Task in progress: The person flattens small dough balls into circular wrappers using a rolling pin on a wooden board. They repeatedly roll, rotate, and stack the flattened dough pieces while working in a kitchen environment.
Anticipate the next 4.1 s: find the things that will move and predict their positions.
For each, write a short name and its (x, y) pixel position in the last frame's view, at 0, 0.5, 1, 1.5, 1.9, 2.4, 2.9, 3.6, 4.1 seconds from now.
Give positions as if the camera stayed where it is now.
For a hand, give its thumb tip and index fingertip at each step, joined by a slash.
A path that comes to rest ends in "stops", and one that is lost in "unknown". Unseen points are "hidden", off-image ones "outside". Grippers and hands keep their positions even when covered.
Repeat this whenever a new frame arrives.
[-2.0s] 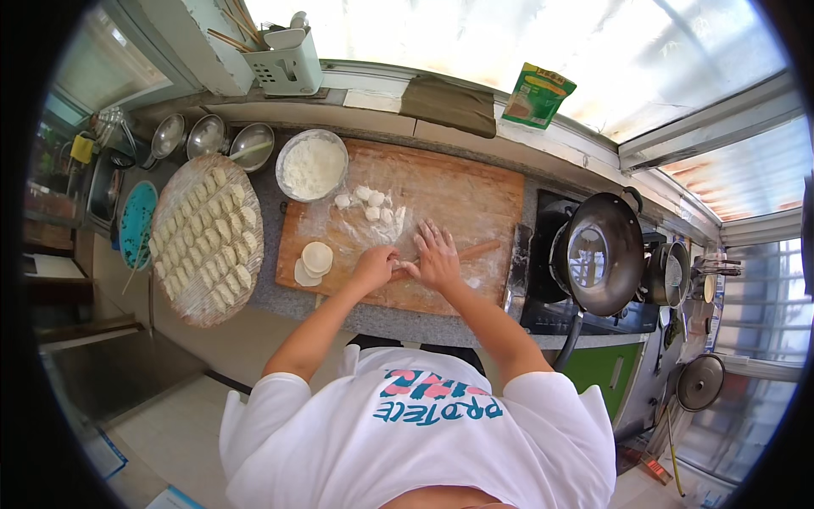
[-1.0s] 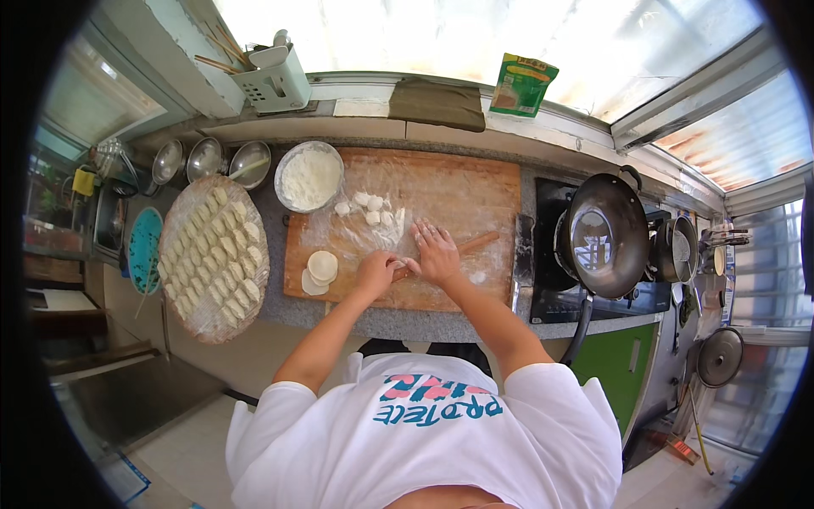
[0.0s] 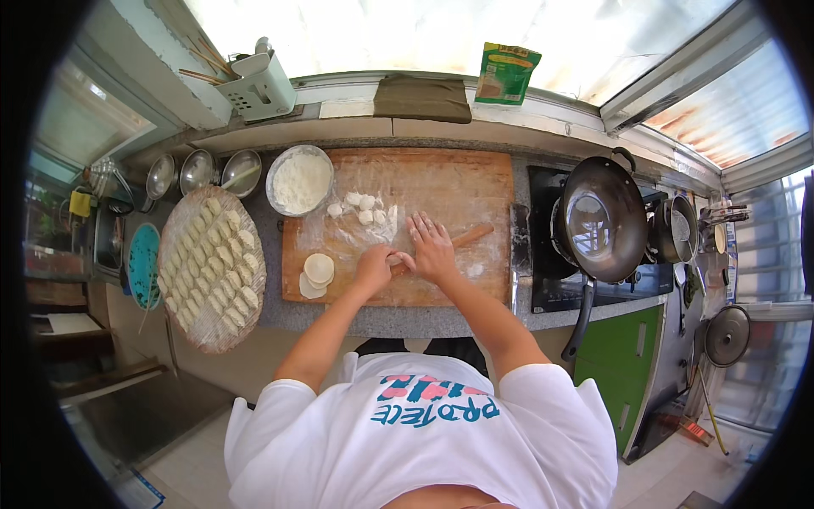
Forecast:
wooden rolling pin: (441, 251) (441, 254) (441, 258) (441, 259) (445, 272) (444, 273) (443, 273) (439, 262) (442, 270)
round dough wrapper: (394, 260) (394, 261) (395, 266) (394, 263) (398, 275) (397, 273) (395, 276) (393, 268) (395, 277)
right hand: (398, 254)/(412, 217) (402, 258)/(413, 221) (404, 265)/(416, 228) (404, 267)/(416, 230) (416, 292)/(425, 256) (416, 296)/(424, 259) (415, 296)/(422, 258) (398, 278)/(414, 249) (407, 296)/(416, 266)

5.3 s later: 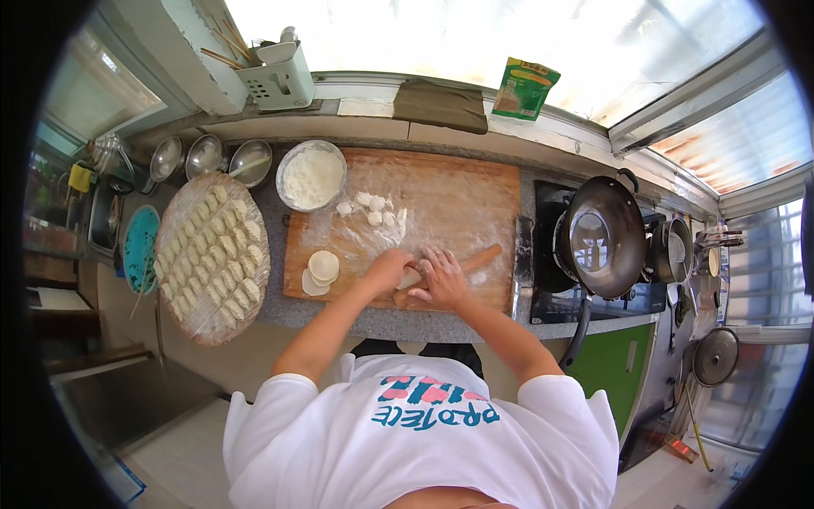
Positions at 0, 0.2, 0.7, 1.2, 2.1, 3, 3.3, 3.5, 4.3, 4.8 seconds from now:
right hand: (410, 292)/(423, 263) (406, 285)/(419, 254) (428, 300)/(431, 279) (417, 298)/(423, 272) (403, 287)/(416, 257) (418, 309)/(424, 280) (403, 277)/(420, 249) (420, 300)/(425, 277) (430, 301)/(430, 287) (410, 279)/(424, 254)

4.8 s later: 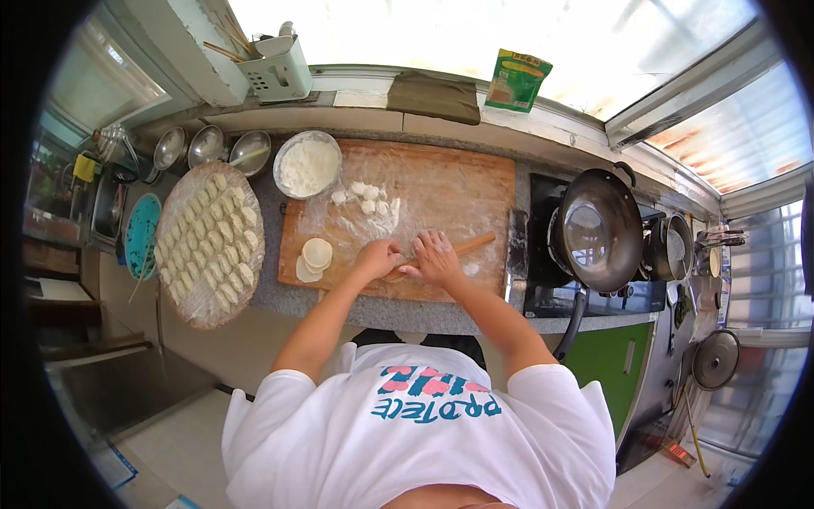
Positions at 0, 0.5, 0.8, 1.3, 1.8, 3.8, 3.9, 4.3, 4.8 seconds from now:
round dough wrapper: (399, 260) (400, 267) (400, 275) (394, 266) (402, 267) (315, 248) stops
small white dough piece: (338, 196) (338, 196) (338, 196) (338, 196) (338, 196) (394, 244) stops
left hand: (399, 260)/(398, 254) (398, 268)/(403, 261) (393, 272)/(394, 268) (389, 267)/(389, 265) (401, 265)/(400, 261) (399, 246)/(395, 236) (399, 247)/(395, 237) (421, 247)/(420, 218) (426, 247)/(423, 212)
right hand: (402, 269)/(417, 244) (407, 278)/(420, 258) (422, 294)/(424, 277) (409, 280)/(415, 259) (402, 270)/(415, 246) (422, 287)/(425, 272) stops

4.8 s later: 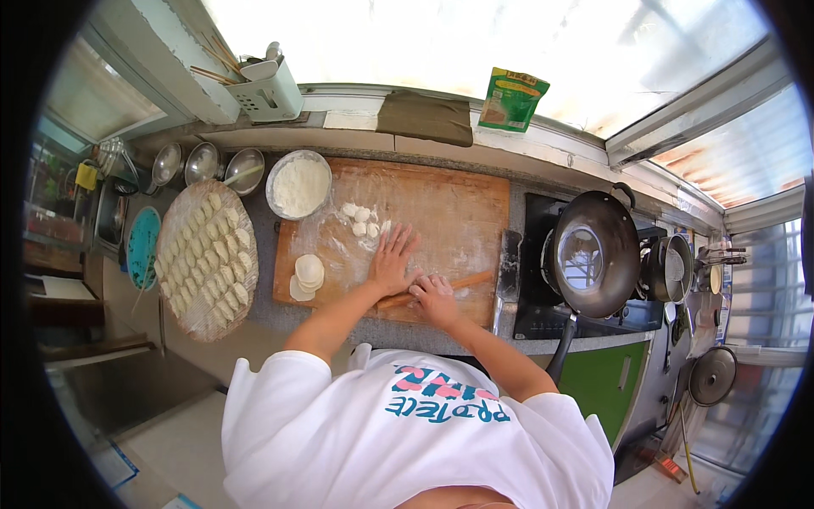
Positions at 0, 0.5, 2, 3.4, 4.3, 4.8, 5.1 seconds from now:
wooden rolling pin: (436, 290) (437, 287) (442, 289) (443, 287) (433, 272) (433, 268) (437, 282)
small white dough piece: (386, 268) (386, 269) (388, 283) (392, 284) (386, 277) (384, 278) (388, 291)
left hand: (418, 268)/(415, 233) (387, 270)/(381, 262) (390, 281)/(392, 270) (394, 285)/(397, 278) (386, 281)/(391, 278) (386, 280)/(389, 278) (389, 286)/(394, 282)
right hand: (413, 306)/(413, 292) (417, 300)/(415, 288) (422, 311)/(417, 297) (410, 314)/(420, 288) (393, 284)/(402, 245) (393, 277)/(404, 240) (403, 298)/(412, 261)

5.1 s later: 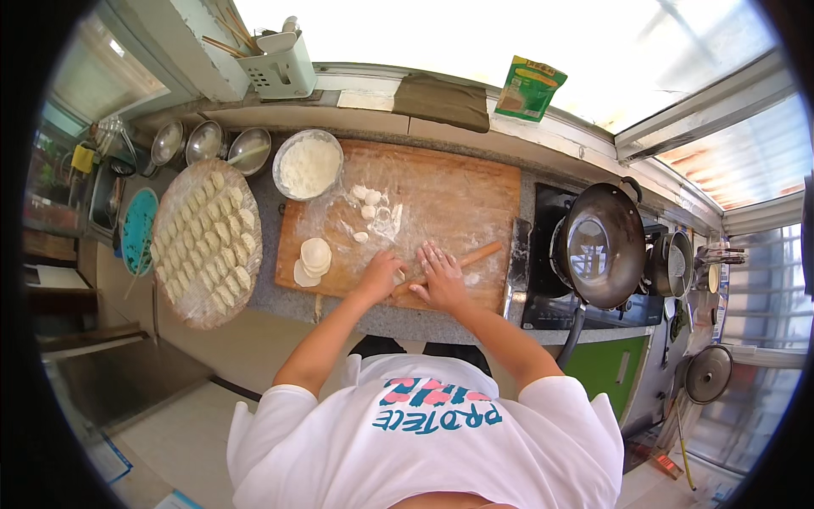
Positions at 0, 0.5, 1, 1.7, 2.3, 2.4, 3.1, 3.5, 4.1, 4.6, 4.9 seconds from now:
wooden rolling pin: (446, 268) (447, 272) (450, 277) (444, 255) (438, 244) (438, 244) (453, 244) (451, 236) (453, 257) (454, 260) (447, 238)
small white dough piece: (397, 276) (398, 275) (400, 276) (402, 262) (401, 242) (399, 245) (402, 247) (405, 250) (396, 260) (402, 258) (400, 246)
left hand: (397, 272)/(402, 268) (397, 273)/(399, 269) (398, 270)/(401, 268) (402, 257)/(405, 247) (396, 239)/(399, 231) (396, 242)/(398, 234) (397, 246)/(398, 242) (404, 243)/(401, 243) (396, 251)/(400, 248) (397, 253)/(401, 249) (393, 246)/(400, 242)
right hand: (411, 285)/(422, 247) (413, 285)/(425, 249) (417, 293)/(429, 259) (402, 257)/(420, 221) (403, 227)/(422, 192) (403, 242)/(413, 209) (414, 256)/(424, 217) (410, 244)/(421, 205) (426, 275)/(429, 255) (423, 280)/(431, 256) (409, 244)/(421, 221)

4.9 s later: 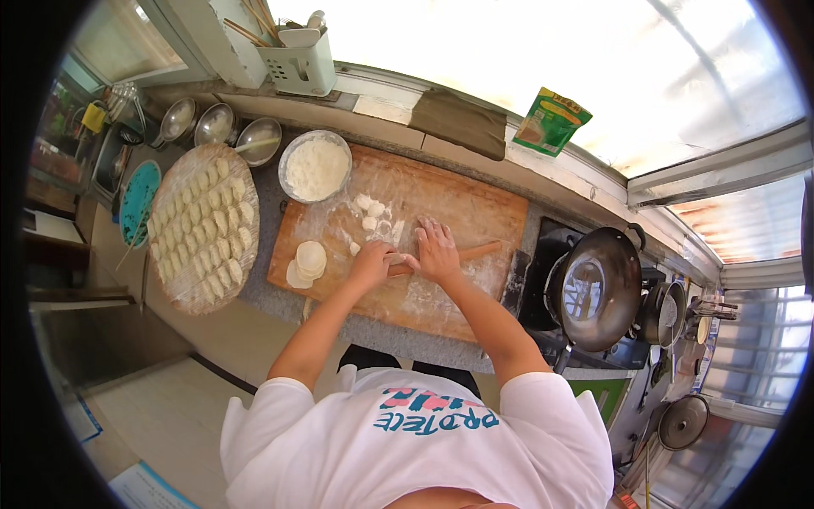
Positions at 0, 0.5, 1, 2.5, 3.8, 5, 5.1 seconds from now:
wooden rolling pin: (444, 260) (443, 266) (446, 272) (444, 273) (448, 280) stops
small white dough piece: (396, 261) (396, 263) (398, 271) (397, 275) (396, 279) (323, 238) (323, 238)
small white dough ball: (355, 248) (355, 248) (355, 248) (355, 248) (355, 248) (383, 246) (383, 251)
left hand: (389, 260)/(396, 256) (392, 264)/(396, 258) (394, 266)/(399, 262) (393, 270)/(397, 268) (396, 268)/(393, 264) (388, 252)/(384, 240) (388, 257)/(384, 246)
right hand: (405, 260)/(420, 239) (403, 271)/(419, 245) (406, 283)/(422, 259) (411, 290)/(420, 266) (419, 303)/(423, 277) stops

